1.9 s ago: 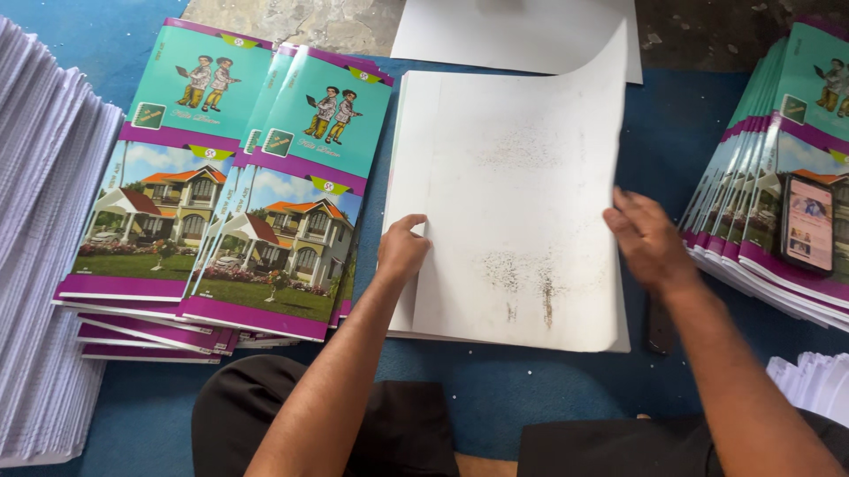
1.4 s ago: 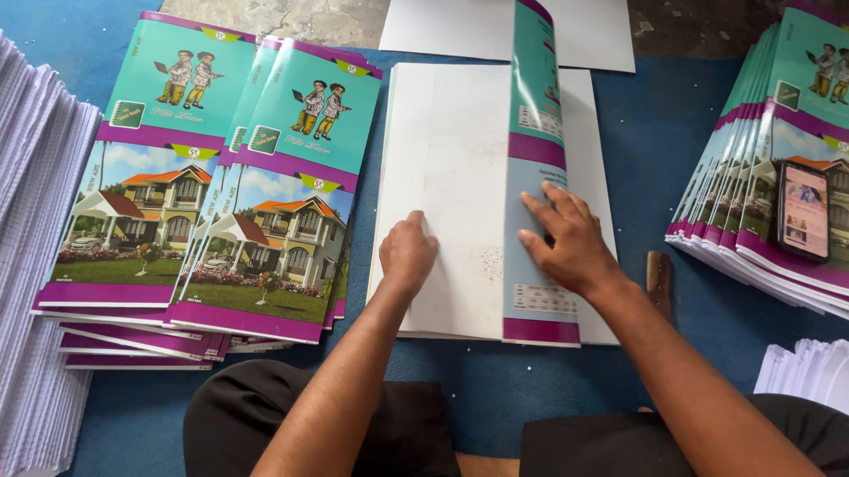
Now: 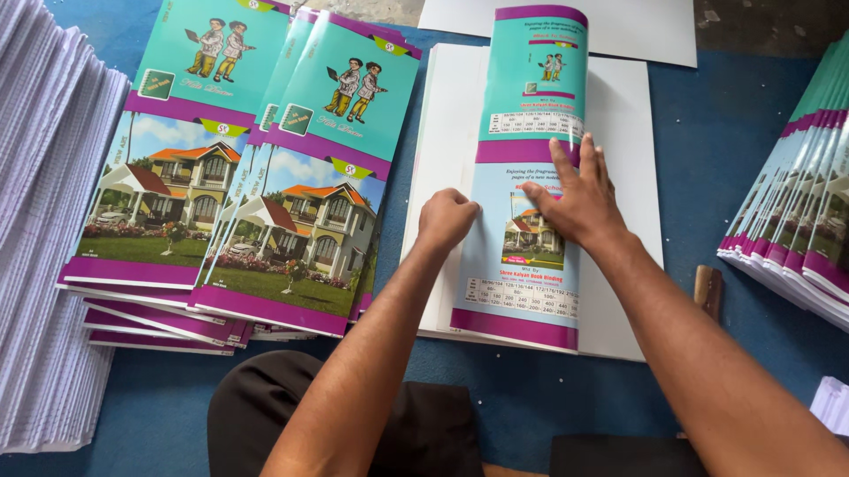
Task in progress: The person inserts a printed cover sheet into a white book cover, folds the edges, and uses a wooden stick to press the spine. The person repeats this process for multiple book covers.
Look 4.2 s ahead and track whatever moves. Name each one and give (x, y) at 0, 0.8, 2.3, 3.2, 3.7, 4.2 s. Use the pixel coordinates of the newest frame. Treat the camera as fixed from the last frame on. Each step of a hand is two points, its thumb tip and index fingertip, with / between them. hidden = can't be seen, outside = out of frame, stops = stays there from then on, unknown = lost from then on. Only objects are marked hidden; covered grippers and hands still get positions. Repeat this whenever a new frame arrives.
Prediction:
printed book cover sheet: (527, 179) (530, 183) (532, 170) (534, 166) stops
wooden stick: (706, 298) (706, 298) (706, 298) (706, 298) (706, 298) (734, 296)
left hand: (476, 207)/(467, 209) (459, 209)/(448, 198) (503, 238)/(497, 197) (522, 168)/(495, 161) (503, 225)/(518, 169) (509, 227)/(515, 173)
right hand: (524, 187)/(554, 142) (515, 196)/(547, 152) (512, 198)/(538, 161) (611, 193)/(616, 173) (698, 289)/(724, 306) (698, 297)/(715, 285)

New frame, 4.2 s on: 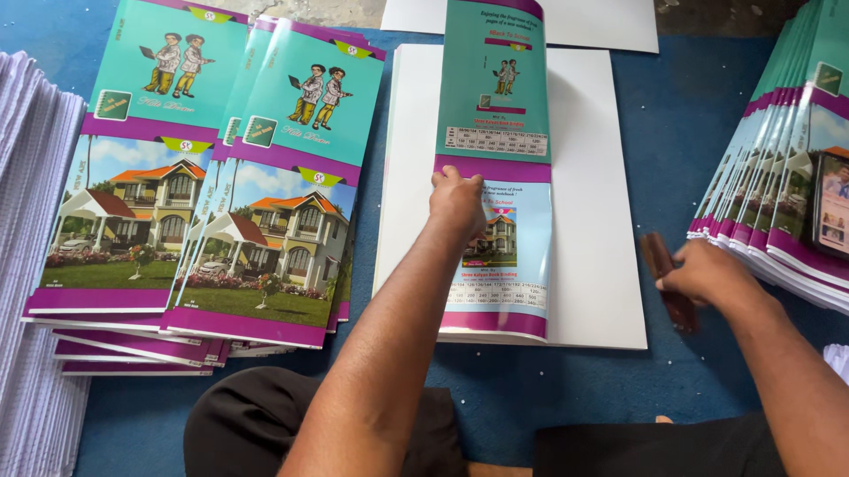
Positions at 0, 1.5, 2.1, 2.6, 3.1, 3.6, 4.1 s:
wooden stick: (669, 282) (523, 125) (527, 78) (532, 51) (529, 55) (534, 106) (540, 185)
left hand: (475, 233)/(477, 181) (474, 223)/(472, 183) (468, 226)/(468, 183) (462, 231)/(464, 180) (463, 233)/(462, 183) (466, 235)/(469, 179) (463, 220)/(470, 177)
right hand: (659, 286)/(674, 274) (543, 151)/(526, 132) (540, 108)/(540, 82) (541, 81)/(550, 56) (538, 86)/(545, 59) (538, 132)/(531, 110) (540, 201)/(521, 178)

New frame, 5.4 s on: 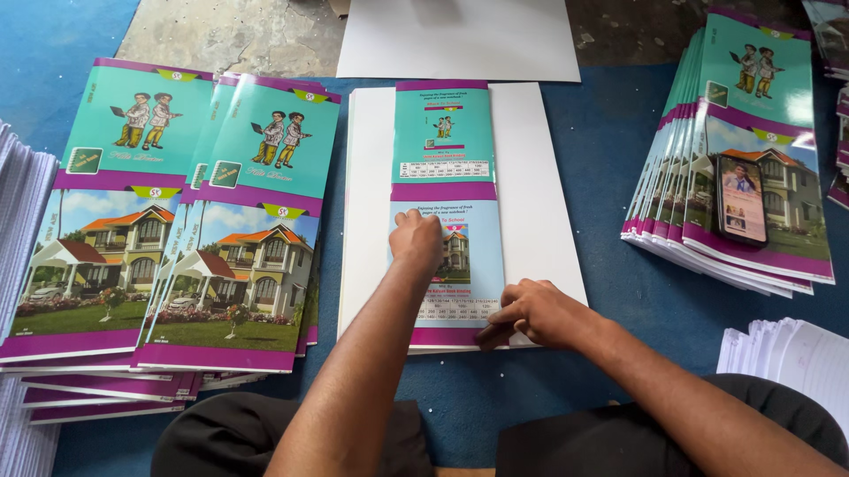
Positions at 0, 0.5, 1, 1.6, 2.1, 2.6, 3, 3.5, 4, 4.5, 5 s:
printed book cover sheet: (446, 205) (444, 210) (443, 217) (413, 201) (314, 191) (253, 211) (259, 209) (245, 215) stops
printed book cover sheet: (531, 212) (531, 212) (531, 212) (531, 212) (531, 212) (531, 212) (531, 212) (456, 217) (467, 220) (476, 218) (459, 219)
wooden stick: (501, 333) (516, 306) (614, 295) hidden hidden hidden hidden (601, 289) stops
left hand: (433, 250)/(432, 235) (464, 256)/(460, 243) (505, 284)/(470, 233) (443, 243)/(433, 207) (281, 193)/(277, 177) (192, 247)/(202, 210) (215, 257)/(203, 230) (322, 244)/(304, 237) (362, 257)/(353, 242) (388, 263)/(375, 243) (395, 265)/(385, 244)
right hand: (514, 320)/(487, 322) (532, 308)/(506, 294) (608, 278)/(617, 258) (544, 277)/(576, 271) (550, 276)/(571, 275) (550, 277)/(579, 261) (549, 274)/(587, 246) (566, 249)/(570, 233) (574, 248)/(580, 226) (577, 212)/(579, 195) (526, 241)/(522, 203)

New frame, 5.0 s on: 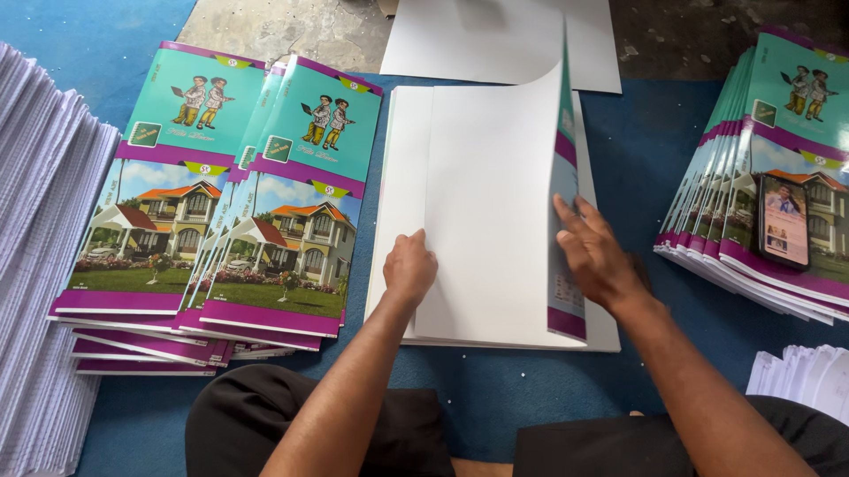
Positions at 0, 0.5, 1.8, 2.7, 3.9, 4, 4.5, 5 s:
printed book cover sheet: (501, 209) (503, 203) (489, 199) (490, 204) (484, 200) stops
wooden stick: (639, 276) (639, 276) (639, 276) (639, 276) (639, 276) (639, 276) (624, 289) (565, 211)
left hand: (429, 253)/(420, 233) (434, 253)/(442, 234) (442, 238)/(416, 225) (426, 235)/(416, 226) (460, 244)/(457, 226) (461, 247)/(457, 224) (461, 238)/(469, 193) (468, 262)/(471, 198)
right hand: (564, 236)/(560, 201) (497, 250)/(501, 214) (473, 221)/(489, 180) (469, 224)/(486, 187) (588, 232)/(591, 223) (616, 254)/(621, 248) (631, 304)/(644, 292) (586, 226)/(582, 214)

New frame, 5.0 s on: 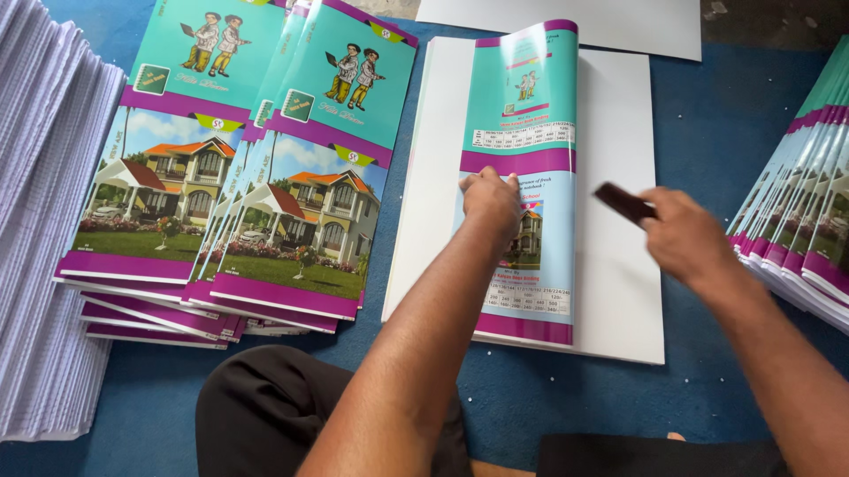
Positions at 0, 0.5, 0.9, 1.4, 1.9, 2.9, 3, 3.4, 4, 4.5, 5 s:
wooden stick: (634, 209) (562, 234) (563, 177) (560, 109) (575, 57) (572, 81) (571, 92) (573, 133) (574, 197) (577, 267) (583, 332)
left hand: (501, 245)/(510, 172) (504, 224)/(510, 175) (501, 229)/(507, 179) (494, 230)/(502, 175) (495, 244)/(501, 172) (497, 244)/(503, 172) (496, 244)/(505, 174) (504, 216)/(500, 186) (497, 222)/(499, 206) (503, 224)/(506, 207) (509, 228)/(506, 211)
right hand: (646, 217)/(642, 201) (579, 246)/(550, 224) (579, 191)/(561, 170) (570, 132)/(563, 106) (577, 79)/(588, 56) (574, 101)/(576, 78) (572, 112)/(573, 88) (573, 148)/(569, 126) (573, 204)/(565, 183) (585, 270)/(565, 246) (588, 322)/(564, 308)

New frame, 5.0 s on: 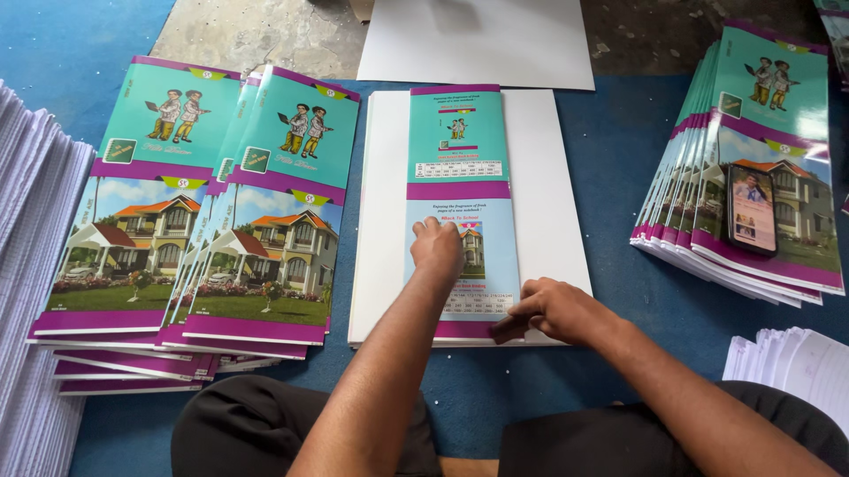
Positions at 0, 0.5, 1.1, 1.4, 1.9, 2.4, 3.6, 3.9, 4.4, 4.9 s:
printed book cover sheet: (459, 205) (462, 205) (446, 202) (436, 184) (394, 165) (318, 176) (289, 190) stops
printed book cover sheet: (541, 209) (541, 209) (541, 209) (541, 209) (541, 209) (541, 209) (474, 201) (485, 211) (497, 207) (481, 204)
wooden stick: (517, 326) (598, 298) hidden hidden hidden hidden (636, 326) stops
left hand: (456, 251)/(451, 237) (526, 269)/(488, 226) (495, 253)/(483, 218) (463, 232)/(463, 194) (374, 196)/(384, 188) (275, 195)/(283, 176) (367, 235)/(363, 236) (382, 258)/(372, 237) (410, 257)/(399, 233) (410, 255)/(408, 231)
right hand: (529, 322)/(507, 313) (589, 295)/(587, 273) (586, 265)/(607, 251) (563, 272)/(593, 266) (569, 273)/(594, 262) (567, 275)/(594, 264) (582, 243)/(579, 235) (586, 249)/(601, 222) (576, 220)/(592, 196) (518, 238)/(507, 209)

